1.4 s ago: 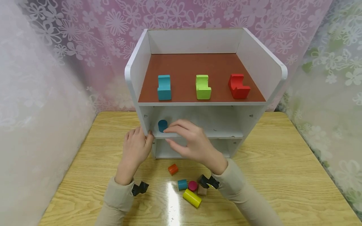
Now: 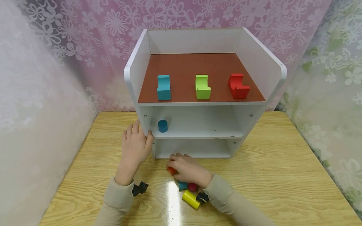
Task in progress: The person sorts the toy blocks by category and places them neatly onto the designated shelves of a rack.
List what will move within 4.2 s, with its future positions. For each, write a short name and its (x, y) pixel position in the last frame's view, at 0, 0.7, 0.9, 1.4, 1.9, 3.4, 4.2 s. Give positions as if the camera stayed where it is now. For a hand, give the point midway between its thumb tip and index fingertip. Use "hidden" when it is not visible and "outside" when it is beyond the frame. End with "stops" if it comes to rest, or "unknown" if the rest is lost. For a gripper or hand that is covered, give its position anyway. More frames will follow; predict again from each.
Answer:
short orange cylinder block: (172, 169) (173, 170) (173, 169) (176, 169) (176, 170) (181, 124) (182, 125)
right hand: (174, 172) (174, 172) (175, 171) (175, 170) (176, 173) (183, 124) (184, 123)

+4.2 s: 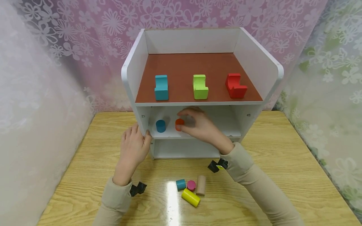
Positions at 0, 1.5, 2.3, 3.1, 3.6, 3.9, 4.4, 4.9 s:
short teal cylinder block: (181, 185) (181, 185) (181, 184) (182, 183) (180, 180) (180, 179) (181, 176) (189, 165)
right hand: (182, 122) (183, 169) (180, 183) (184, 184) (181, 181) (181, 179) (182, 176) (191, 165)

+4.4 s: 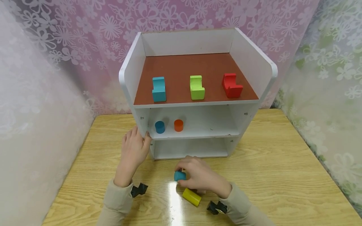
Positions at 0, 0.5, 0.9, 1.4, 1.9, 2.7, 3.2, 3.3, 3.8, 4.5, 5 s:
short teal cylinder block: (180, 176) (187, 166) (193, 147) (199, 124) (202, 122) stops
right hand: (181, 176) (189, 166) (196, 147) (202, 125) (206, 122) (206, 123) (202, 131) (200, 136) (194, 162) (194, 185) (193, 186)

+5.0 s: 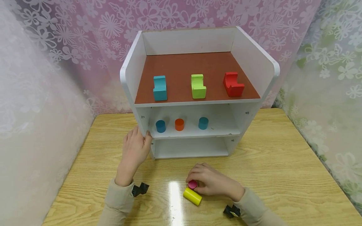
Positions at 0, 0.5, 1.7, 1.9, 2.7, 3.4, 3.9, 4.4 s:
short magenta cylinder block: (193, 185) (193, 184) (201, 170) (206, 161) (221, 124) stops
right hand: (194, 185) (194, 185) (203, 171) (208, 162) (223, 123) (223, 121) (221, 121) (216, 133)

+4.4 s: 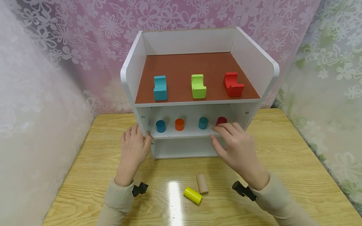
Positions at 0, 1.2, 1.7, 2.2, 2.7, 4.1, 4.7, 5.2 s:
long yellow cylinder block: (193, 195) (193, 195) (189, 192) (188, 193) (185, 190) (175, 152) (174, 149) (174, 148)
right hand: (216, 133) (187, 186) (187, 191) (188, 192) (186, 188) (176, 150) (175, 148) (175, 145)

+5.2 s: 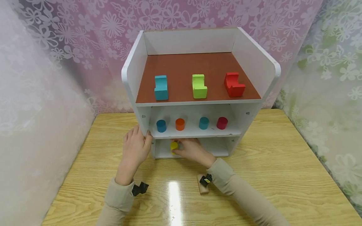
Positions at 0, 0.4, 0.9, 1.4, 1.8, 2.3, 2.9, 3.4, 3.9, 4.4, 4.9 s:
long natural wood cylinder block: (203, 185) (203, 185) (203, 185) (203, 185) (202, 184) (201, 182) (203, 176) (205, 162) (208, 148) stops
right hand: (176, 145) (180, 146) (194, 160) (204, 173) (203, 178) (202, 179) (204, 171) (208, 158) (211, 146) stops

